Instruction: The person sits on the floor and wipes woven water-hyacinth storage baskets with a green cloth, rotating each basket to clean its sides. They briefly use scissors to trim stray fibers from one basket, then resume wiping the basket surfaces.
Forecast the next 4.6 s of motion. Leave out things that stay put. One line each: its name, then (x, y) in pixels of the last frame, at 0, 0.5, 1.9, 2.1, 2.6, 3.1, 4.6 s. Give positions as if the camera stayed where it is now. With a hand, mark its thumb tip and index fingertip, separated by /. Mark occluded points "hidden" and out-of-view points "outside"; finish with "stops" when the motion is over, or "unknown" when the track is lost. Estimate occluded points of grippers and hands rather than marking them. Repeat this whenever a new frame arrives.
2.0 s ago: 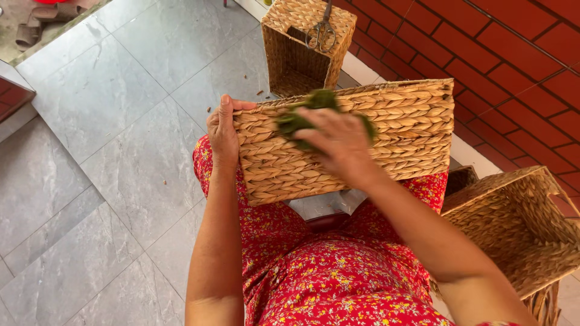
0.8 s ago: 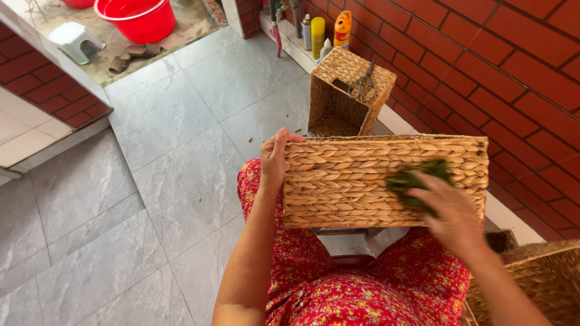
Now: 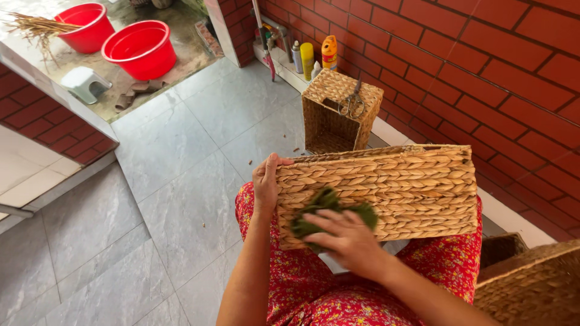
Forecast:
woven water-hyacinth basket: (376, 195) (372, 198) (361, 197) (364, 199) (361, 200) (360, 199) (372, 199)
green cloth: (331, 219) (436, 217) (318, 217) (359, 203) (416, 189) (374, 177) (416, 188)
left hand: (272, 153)/(289, 162) (272, 157)/(288, 165) (261, 161)/(277, 172) (263, 162)/(279, 173) (267, 162)/(282, 171) (266, 161)/(281, 170) (272, 160)/(294, 166)
right hand: (325, 246)/(310, 236) (412, 239)/(410, 219) (300, 250)/(289, 234) (348, 222)/(340, 216) (385, 199)/(387, 187) (369, 206)/(364, 191) (388, 202)/(390, 188)

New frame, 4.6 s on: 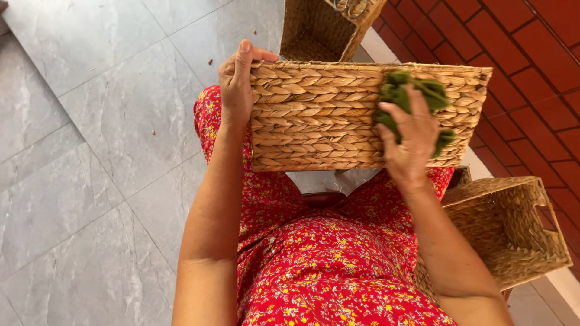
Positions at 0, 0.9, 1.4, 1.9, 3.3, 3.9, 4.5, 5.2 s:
woven water-hyacinth basket: (362, 116) (361, 118) (355, 114) (349, 115) (349, 117) (357, 113) (356, 113) (346, 112)
green cloth: (413, 109) (439, 148) (278, 156) (423, 146) (449, 105) (337, 80) (396, 90) (429, 87)
left hand: (243, 43)/(272, 59) (244, 46)/(268, 62) (237, 44)/(258, 64) (233, 46)/(256, 67) (241, 46)/(262, 66) (242, 38)/(266, 60) (238, 37)/(263, 59) (236, 41)/(257, 63)
right hand: (377, 121)/(385, 105) (421, 170)/(424, 151) (253, 187)/(243, 176) (415, 156)/(427, 145) (423, 99)/(434, 85) (311, 102)/(305, 76) (356, 91)/(365, 77) (419, 98)/(420, 81)

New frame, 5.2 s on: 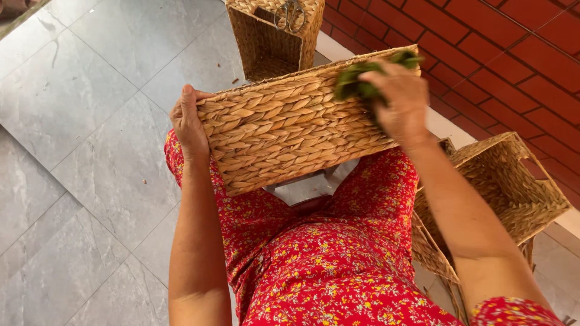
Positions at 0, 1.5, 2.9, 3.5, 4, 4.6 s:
green cloth: (373, 80) (359, 141) (285, 152) (355, 116) (297, 131) (350, 95)
left hand: (185, 86)/(212, 99) (175, 93)/(204, 109) (172, 99)/(199, 112) stops
right hand: (369, 91)/(362, 77) (341, 164)/(331, 153) (267, 184)/(247, 172) (362, 135)/(352, 130) (273, 158)/(259, 140) (356, 112)/(346, 102)

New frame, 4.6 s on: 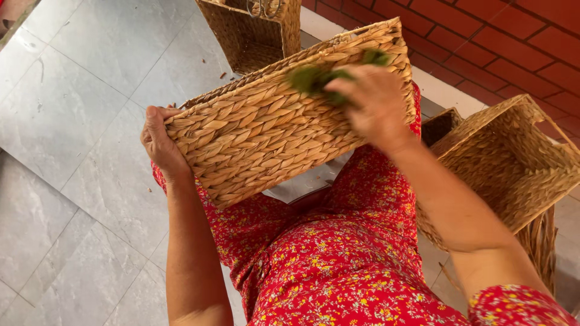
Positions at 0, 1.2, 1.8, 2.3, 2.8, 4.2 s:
woven water-hyacinth basket: (292, 112) (295, 112) (290, 105) (284, 114) (267, 122) (322, 140)
green cloth: (335, 78) (384, 106) (246, 179) (370, 118) (398, 139) (476, 103)
left hand: (147, 108)/(181, 118) (152, 106)/(184, 115) (143, 107)/(174, 117) (181, 86)/(179, 80) (377, 33)/(354, 44) (234, 102)/(242, 111)
right hand: (345, 95)/(331, 86) (385, 133)/(372, 119) (236, 222)/(218, 223) (372, 143)/(366, 124) (417, 129)/(418, 110) (533, 96)/(518, 70)

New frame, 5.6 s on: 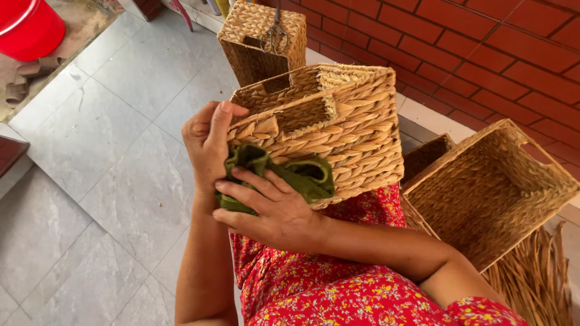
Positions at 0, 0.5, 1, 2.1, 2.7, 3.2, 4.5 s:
woven water-hyacinth basket: (317, 136) (319, 142) (315, 147) (308, 145) (270, 140) (226, 181) (204, 136)
green cloth: (274, 179) (390, 99) (321, 123) (398, 166) (376, 131) (308, 121) (313, 119)
metal scissors: (275, 32) (275, 32) (275, 32) (275, 32) (275, 32) (275, 32) (350, 104)
left hand: (226, 101)/(241, 115) (237, 99)/(253, 114) (230, 108)/(243, 121) (225, 149)/(237, 155) (162, 182)/(178, 188) (89, 244)/(93, 229) (60, 162)/(85, 169)
right hand: (242, 226)/(224, 211) (383, 111)/(391, 98) (290, 162)/(275, 146) (397, 186)/(405, 170) (394, 129)/(389, 116) (301, 113)/(303, 99) (334, 131)/(343, 106)

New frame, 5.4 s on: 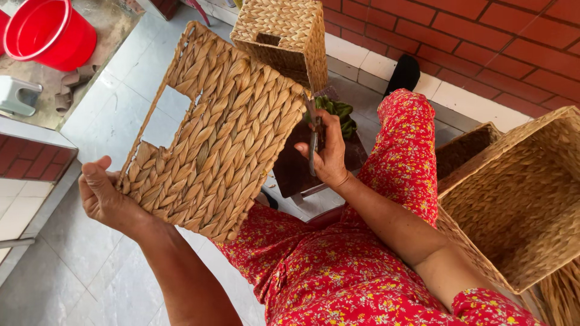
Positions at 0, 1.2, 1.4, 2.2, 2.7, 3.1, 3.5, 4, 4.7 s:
woven water-hyacinth basket: (214, 134) (223, 128) (240, 130) (254, 137) (254, 137) (249, 137) (253, 133) (271, 148) (304, 153)
metal scissors: (314, 129) (357, 122) (355, 107) (302, 152) (304, 149) (302, 143) (307, 141) (332, 154) (414, 110)
left hand: (82, 169)/(106, 170) (90, 157)/(115, 160) (108, 138)/(128, 139) (141, 126)/(163, 128) (142, 125)/(163, 127) (137, 125)/(160, 126) (141, 119)/(164, 120) (154, 112)/(176, 111) (161, 109)/(182, 103)
right hand: (295, 146)/(317, 113) (345, 122)/(355, 92) (342, 130)/(358, 90) (346, 162)/(305, 134) (350, 159)/(304, 131) (350, 153)/(303, 127) (352, 153)/(308, 127) (376, 169)/(338, 137) (397, 137)/(423, 103)

